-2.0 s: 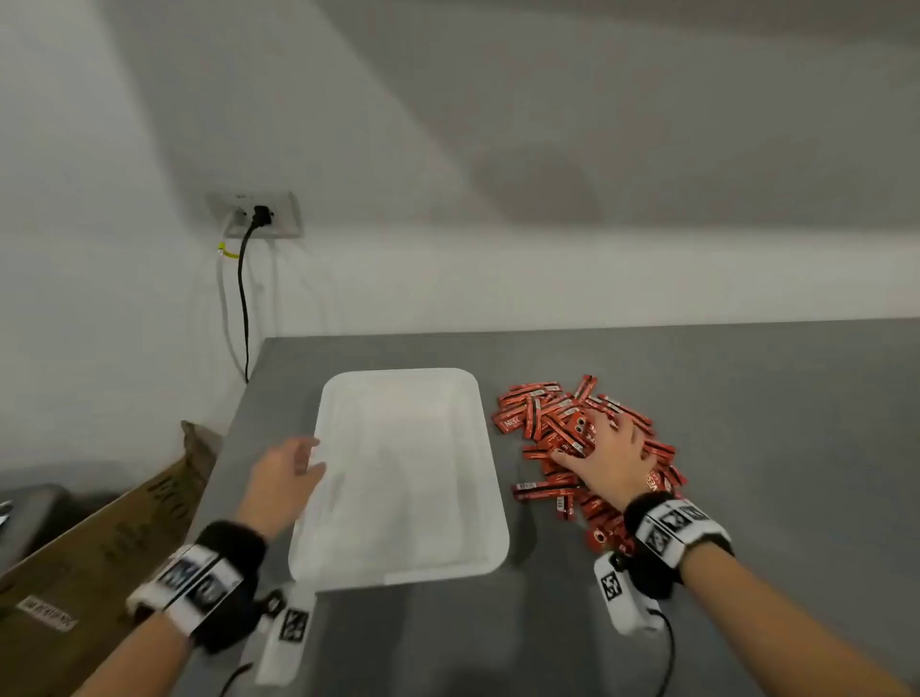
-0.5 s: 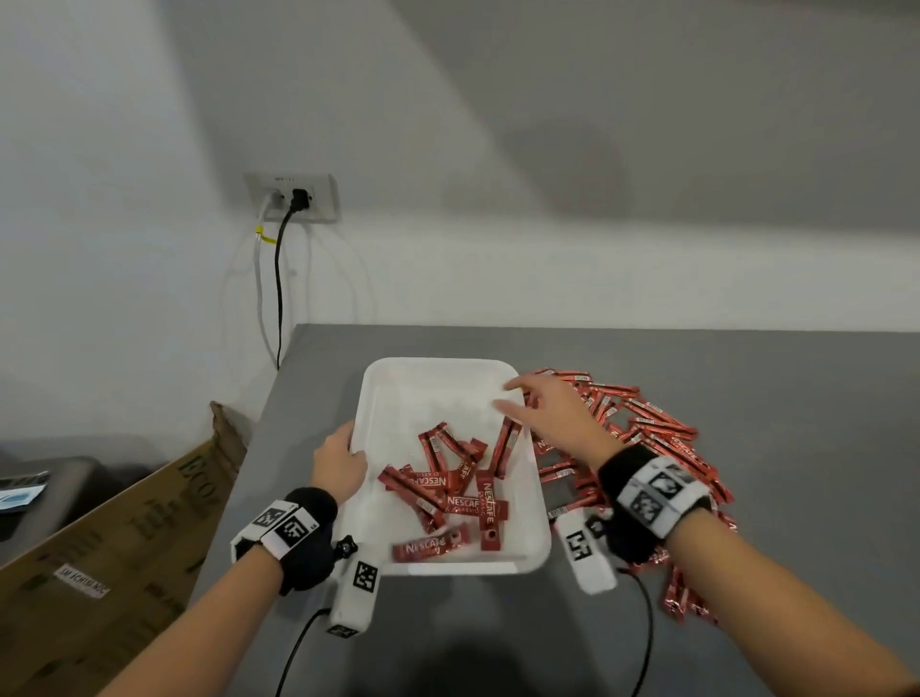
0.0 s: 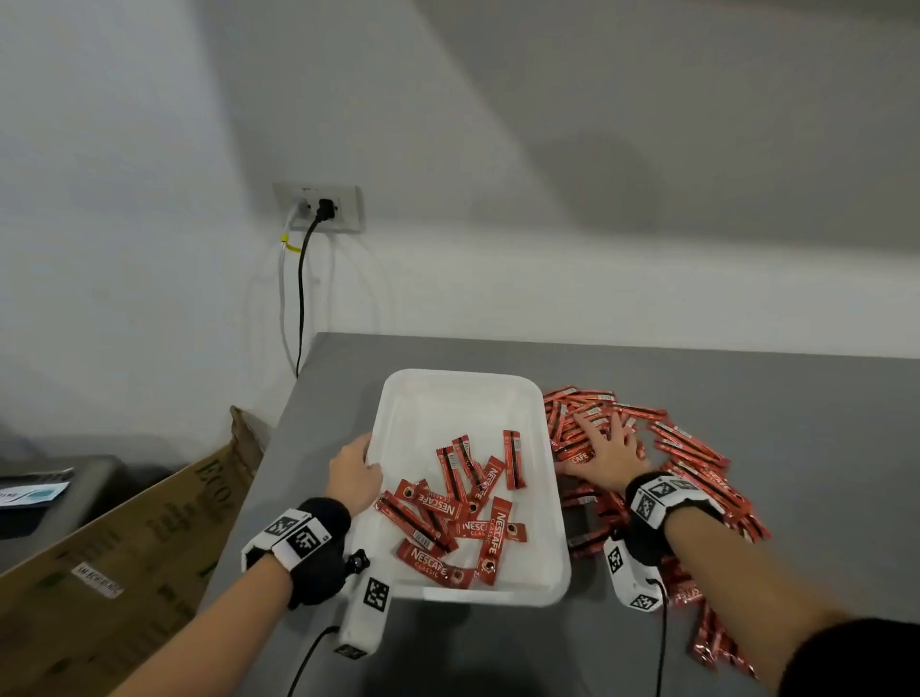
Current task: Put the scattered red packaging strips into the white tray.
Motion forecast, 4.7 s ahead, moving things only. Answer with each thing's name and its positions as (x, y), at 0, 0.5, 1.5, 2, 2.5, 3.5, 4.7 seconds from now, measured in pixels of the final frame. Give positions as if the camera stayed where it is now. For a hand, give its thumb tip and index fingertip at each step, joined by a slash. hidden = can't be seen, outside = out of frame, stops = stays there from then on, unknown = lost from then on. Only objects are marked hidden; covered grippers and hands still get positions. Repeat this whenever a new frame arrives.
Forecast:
handful of red sachets: (582, 431) (580, 435) (458, 451) hidden hidden hidden hidden
right hand: (548, 465)/(576, 413) (568, 468)/(564, 454) (550, 427)/(555, 404) (539, 444)/(549, 393) (566, 422)/(570, 422) (549, 612)/(544, 499) (647, 520)/(679, 450)

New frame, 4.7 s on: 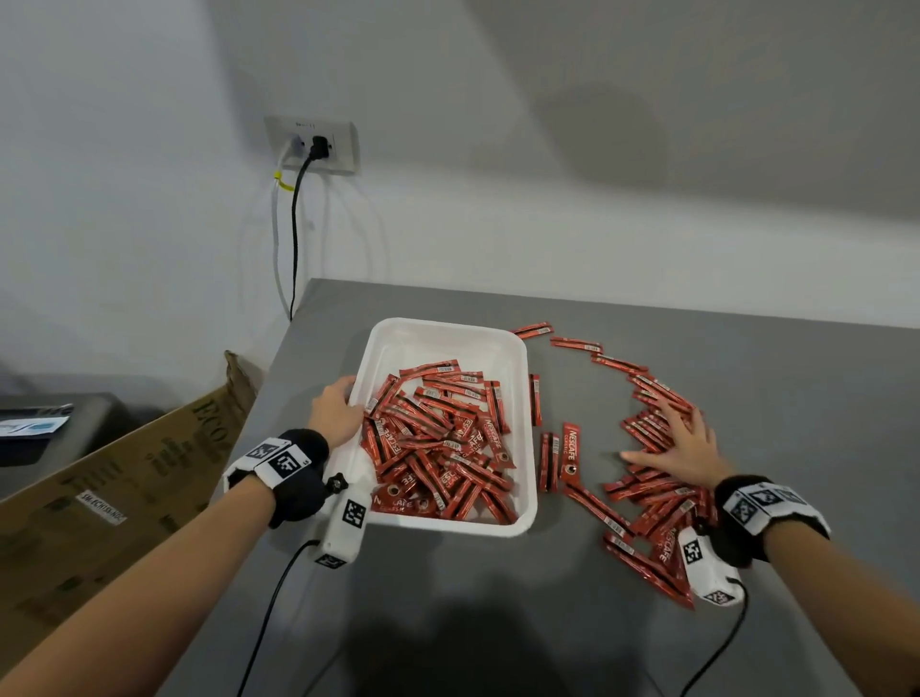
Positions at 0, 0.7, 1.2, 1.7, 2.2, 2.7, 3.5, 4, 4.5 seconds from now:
handful of red sachets: (661, 431) (605, 394) hidden hidden hidden hidden hidden hidden hidden
handful of red sachets: hidden hidden (557, 458) (556, 441) (426, 443) hidden hidden hidden hidden
handful of red sachets: hidden hidden hidden hidden hidden (653, 519) (564, 382) hidden hidden
right hand: (619, 459)/(656, 398) (603, 396)/(592, 381) (543, 417)/(556, 376) (557, 448)/(560, 452) (530, 423)/(553, 382) (642, 568)/(657, 464) (545, 402)/(548, 376) (549, 480)/(564, 434) (523, 498)/(535, 437)

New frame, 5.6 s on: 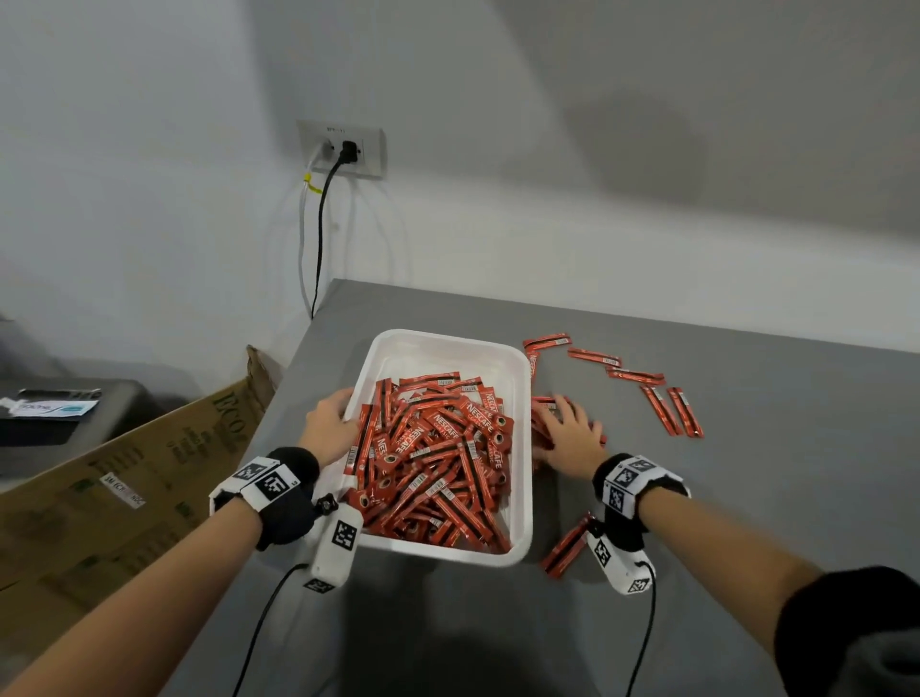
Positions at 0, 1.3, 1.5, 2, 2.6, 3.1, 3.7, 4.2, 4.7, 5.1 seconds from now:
white plastic tray: (438, 441) (440, 437) (440, 438) (440, 440) (444, 435) (444, 438) (446, 438) (446, 431) (449, 420) (448, 420)
small bunch of red sachets: (568, 546) (568, 546) (572, 542) (561, 438) hidden hidden hidden hidden hidden hidden
small bunch of red sachets: (673, 411) (673, 411) (673, 411) (673, 411) (677, 387) (594, 341) (581, 347) hidden hidden hidden
left hand: (374, 412)/(368, 388) (371, 413)/(363, 390) (371, 412)/(365, 388) (372, 414)/(363, 390) (380, 410)/(367, 385) (370, 406)/(366, 381) (375, 406)/(368, 381) (375, 406)/(368, 381) (383, 393)/(377, 370) (383, 393)/(377, 371)
right hand: (524, 446)/(531, 402) (595, 467)/(585, 468) (578, 552)/(567, 515) (553, 456)/(556, 435) (669, 380)/(703, 398) (580, 365)/(601, 345) (591, 365)/(580, 362) (527, 339)/(525, 333) (538, 381)/(525, 376) (544, 348)/(544, 342)

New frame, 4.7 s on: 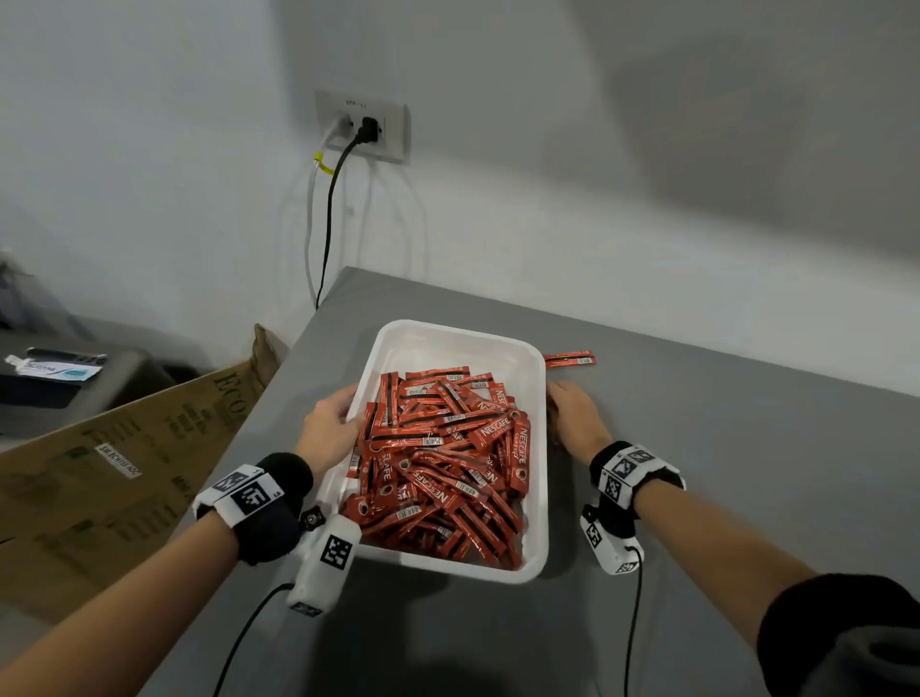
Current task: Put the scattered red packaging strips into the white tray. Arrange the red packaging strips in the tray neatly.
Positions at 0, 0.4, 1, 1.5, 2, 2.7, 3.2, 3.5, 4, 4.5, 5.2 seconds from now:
white plastic tray: (447, 444) (445, 444) (445, 441) (448, 444) (447, 445) (443, 483) stops
pair of red sachets: (569, 359) (555, 354) (561, 427) (564, 385) hidden hidden hidden hidden hidden hidden hidden
left hand: (377, 408)/(373, 380) (377, 408)/(374, 380) (375, 409)/(374, 382) (377, 409)/(376, 384) (377, 408)/(376, 384) (386, 411)/(388, 376) (474, 437)/(451, 384) (477, 477)/(469, 452) (504, 442)/(514, 434) (484, 500)/(503, 517) (416, 445)/(429, 432)
right hand: (552, 406)/(538, 398) (564, 369)/(564, 361) (561, 446)/(568, 441) (563, 408)/(572, 412) (554, 482)/(576, 481) (493, 451)/(506, 418) (523, 443)/(536, 409) (534, 454)/(541, 413) (537, 455)/(549, 411) (527, 453)/(547, 409) (529, 453)/(547, 408)

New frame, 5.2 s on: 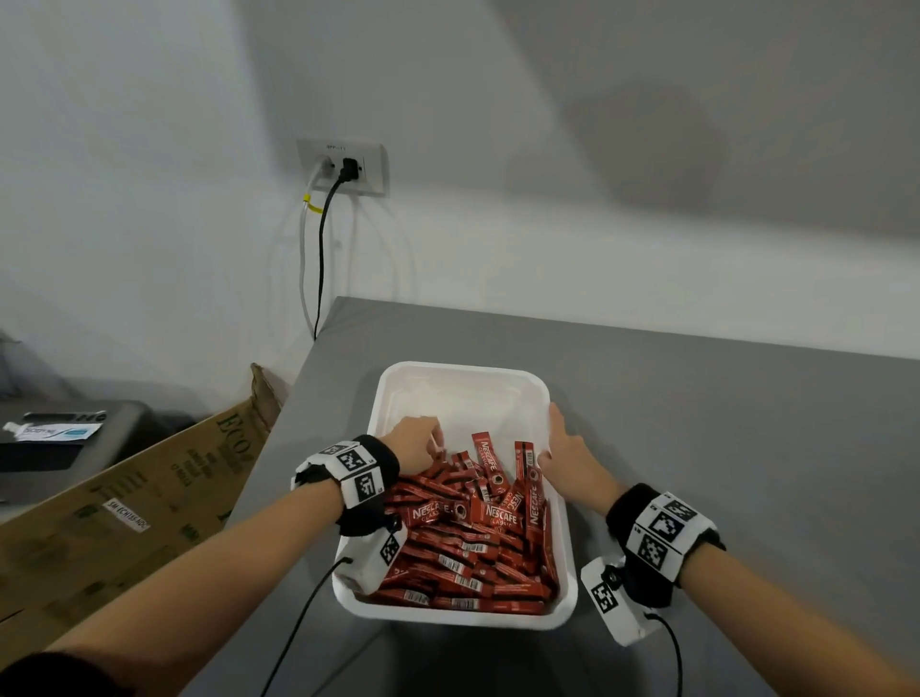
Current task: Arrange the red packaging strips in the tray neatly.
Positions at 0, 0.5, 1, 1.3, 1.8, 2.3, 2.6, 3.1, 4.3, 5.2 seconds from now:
red Nescafe sachet: (487, 458) (483, 453) (486, 415) (477, 415) (500, 404) (483, 374) (480, 369) (455, 378) (460, 383) (485, 409)
red Nescafe sachet: hidden (429, 451) (429, 451) (429, 451) (435, 446) (450, 415) (448, 403) (434, 397) (427, 407) (427, 408)
left hand: (428, 454)/(438, 441) (430, 469)/(436, 455) (442, 404)/(445, 385) (449, 407)/(453, 403) (431, 457)/(427, 435) (450, 410)/(457, 409) (437, 399)/(433, 394) (395, 381)/(407, 377) (422, 430)/(420, 417) (420, 434)/(416, 422)
right hand: (535, 446)/(545, 403) (485, 467)/(499, 459) (497, 420)/(496, 416) (487, 415)/(483, 410) (519, 409)/(517, 412) (465, 406)/(464, 399) (467, 403)/(468, 405) (462, 395)/(471, 401) (452, 379)/(485, 394) (513, 385)/(501, 391)

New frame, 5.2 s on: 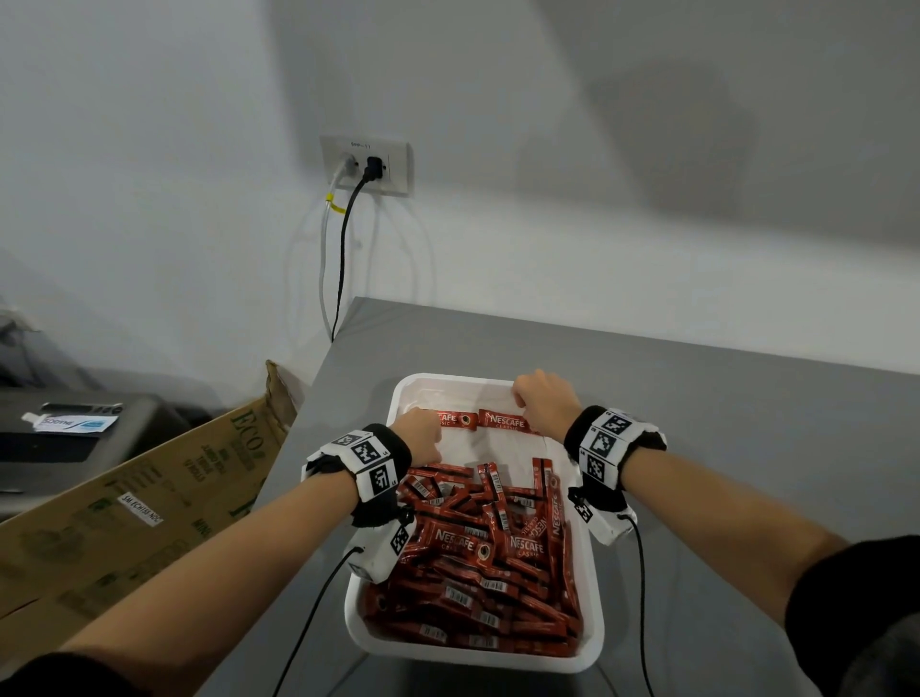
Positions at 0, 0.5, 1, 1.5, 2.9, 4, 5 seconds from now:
bundle of red sachets: hidden hidden (461, 483) (453, 486) (467, 479) (473, 448) (447, 442)
left hand: (439, 445)/(435, 431) (439, 447)/(433, 447) (430, 456)/(449, 444) (440, 495)/(446, 463) (481, 523)/(500, 427) (500, 428)/(522, 428) (483, 431)/(482, 434)
right hand: (537, 397)/(523, 403) (521, 418)/(514, 429) (465, 513)/(472, 475) (460, 543)/(457, 455) (464, 505)/(445, 460) (499, 397)/(468, 405) (461, 390)/(451, 399)

